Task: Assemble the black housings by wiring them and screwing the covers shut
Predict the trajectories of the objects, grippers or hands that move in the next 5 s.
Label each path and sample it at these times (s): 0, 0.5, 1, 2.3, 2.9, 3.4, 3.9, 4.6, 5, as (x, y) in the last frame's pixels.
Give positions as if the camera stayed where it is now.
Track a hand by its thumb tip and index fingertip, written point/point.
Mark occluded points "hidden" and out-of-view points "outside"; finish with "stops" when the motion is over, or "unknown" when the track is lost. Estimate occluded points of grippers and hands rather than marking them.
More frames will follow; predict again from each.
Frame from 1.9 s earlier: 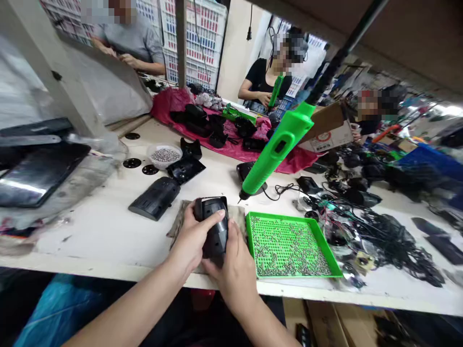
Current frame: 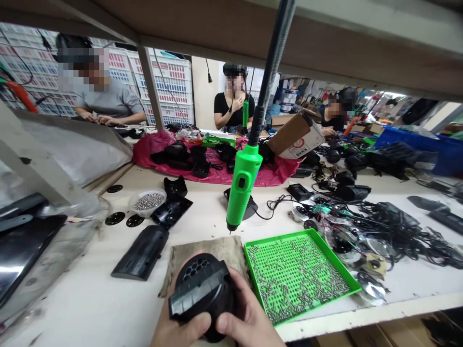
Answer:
black housing with bracket and power cord: (202, 292) (198, 306) (203, 313) (196, 262) (197, 274) (224, 296) (232, 307) (234, 299) (228, 297)
left hand: (205, 305)/(195, 257) (211, 331)/(197, 263) (224, 330)/(201, 266) (200, 263)/(204, 256) (210, 280)/(196, 260) unknown
right hand: (225, 328)/(220, 265) outside/(216, 269) outside/(217, 271) (221, 279)/(224, 254) (229, 295)/(232, 278) (243, 261)/(235, 243) (225, 277)/(220, 260) (244, 247)/(234, 253) (230, 246)/(225, 256)

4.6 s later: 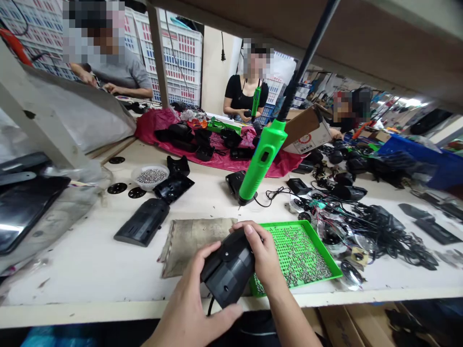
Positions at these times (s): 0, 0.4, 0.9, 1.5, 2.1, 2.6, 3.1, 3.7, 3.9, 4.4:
black housing with bracket and power cord: (230, 267) (224, 266) (186, 244) (173, 246) (160, 249) (172, 244) (174, 249) (175, 247) (175, 246) (169, 243)
left hand: (235, 298)/(218, 245) (225, 287)/(215, 247) (181, 244)/(197, 243) (159, 246)/(187, 244) (148, 259)/(185, 242) (172, 245)/(171, 231) (169, 247)/(171, 233) (169, 244)/(175, 233) (170, 243)/(174, 233) (162, 241)/(176, 237)
right hand: (244, 224)/(233, 230) (230, 223)/(223, 232) (238, 231)/(231, 228) (224, 254)/(217, 255) (204, 230)/(205, 226) (208, 229)/(204, 228) (208, 228)/(206, 227) (206, 216)/(201, 216) (193, 216)/(195, 215) (197, 214)/(187, 207)

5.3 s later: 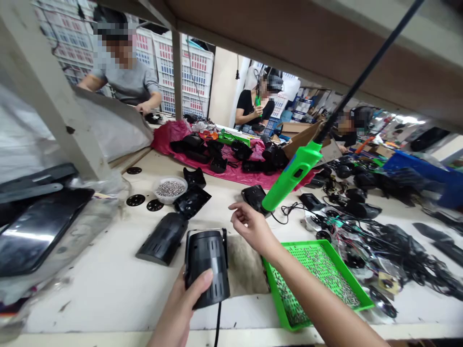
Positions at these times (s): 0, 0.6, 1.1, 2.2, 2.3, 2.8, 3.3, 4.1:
black housing with bracket and power cord: (207, 267) (210, 266) (204, 269) (170, 265) (167, 265) (173, 259) (176, 259) (199, 265)
left hand: (208, 263)/(204, 253) (218, 263)/(209, 246) (205, 273)/(198, 258) unknown
right hand: (230, 219)/(226, 215) (204, 242)/(205, 247) (220, 244)/(210, 234) (202, 232)/(200, 234) (201, 235)/(199, 236) (202, 257)/(201, 259) (212, 269)/(202, 266) (215, 238)/(219, 237)

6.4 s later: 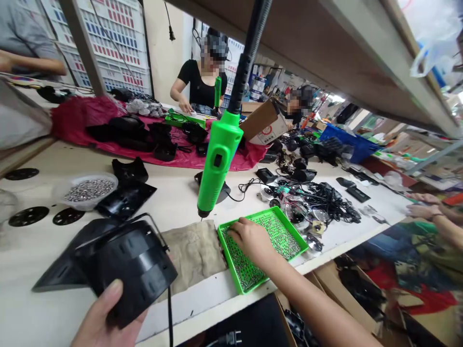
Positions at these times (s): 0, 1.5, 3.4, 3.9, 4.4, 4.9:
black housing with bracket and power cord: (132, 270) (152, 280) hidden (162, 280) (166, 278) (171, 277)
green electric screwdriver: (218, 164) (203, 170) (376, 226) (254, 206) (229, 192) (258, 201)
left hand: (127, 266)/(137, 248) (146, 270)/(148, 257) unknown
right hand: (233, 230)/(232, 234) (218, 164)/(196, 161) (396, 269)/(271, 189) (288, 238)/(202, 188) (265, 200)/(189, 182) (303, 212)/(213, 203)

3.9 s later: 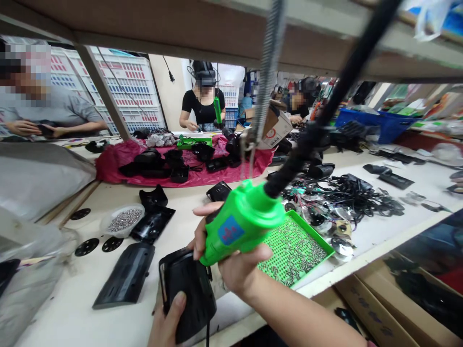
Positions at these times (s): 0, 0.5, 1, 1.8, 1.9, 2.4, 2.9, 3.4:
black housing with bracket and power cord: (187, 294) (191, 292) (194, 290) (194, 289) (195, 288) (198, 293) (194, 286) (190, 286)
green electric screwdriver: (239, 224) (218, 210) (257, 213) (252, 216) (247, 212) (302, 224) (321, 267) (300, 277)
right hand: (263, 251)/(198, 213) (247, 217)/(188, 209) (285, 223)/(210, 223) (238, 254)/(154, 252) (235, 243)/(154, 249) (346, 298)/(206, 258) outside/(189, 323) (219, 333)/outside

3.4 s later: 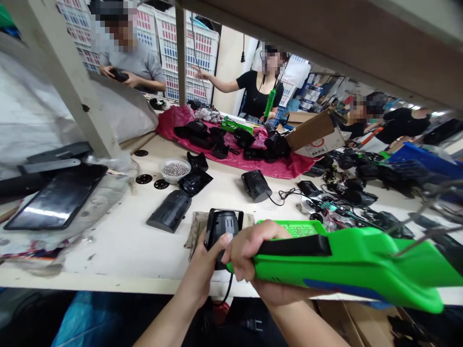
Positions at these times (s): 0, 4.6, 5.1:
black housing with bracket and power cord: (223, 237) (210, 230) (221, 251)
green electric screwdriver: (340, 264) (316, 191) (416, 230)
left hand: (227, 230)/(219, 220) (213, 227)/(206, 218) (229, 244)/(209, 228)
right hand: (319, 249)/(253, 250) (345, 183)/(292, 183) (379, 237)/(337, 203)

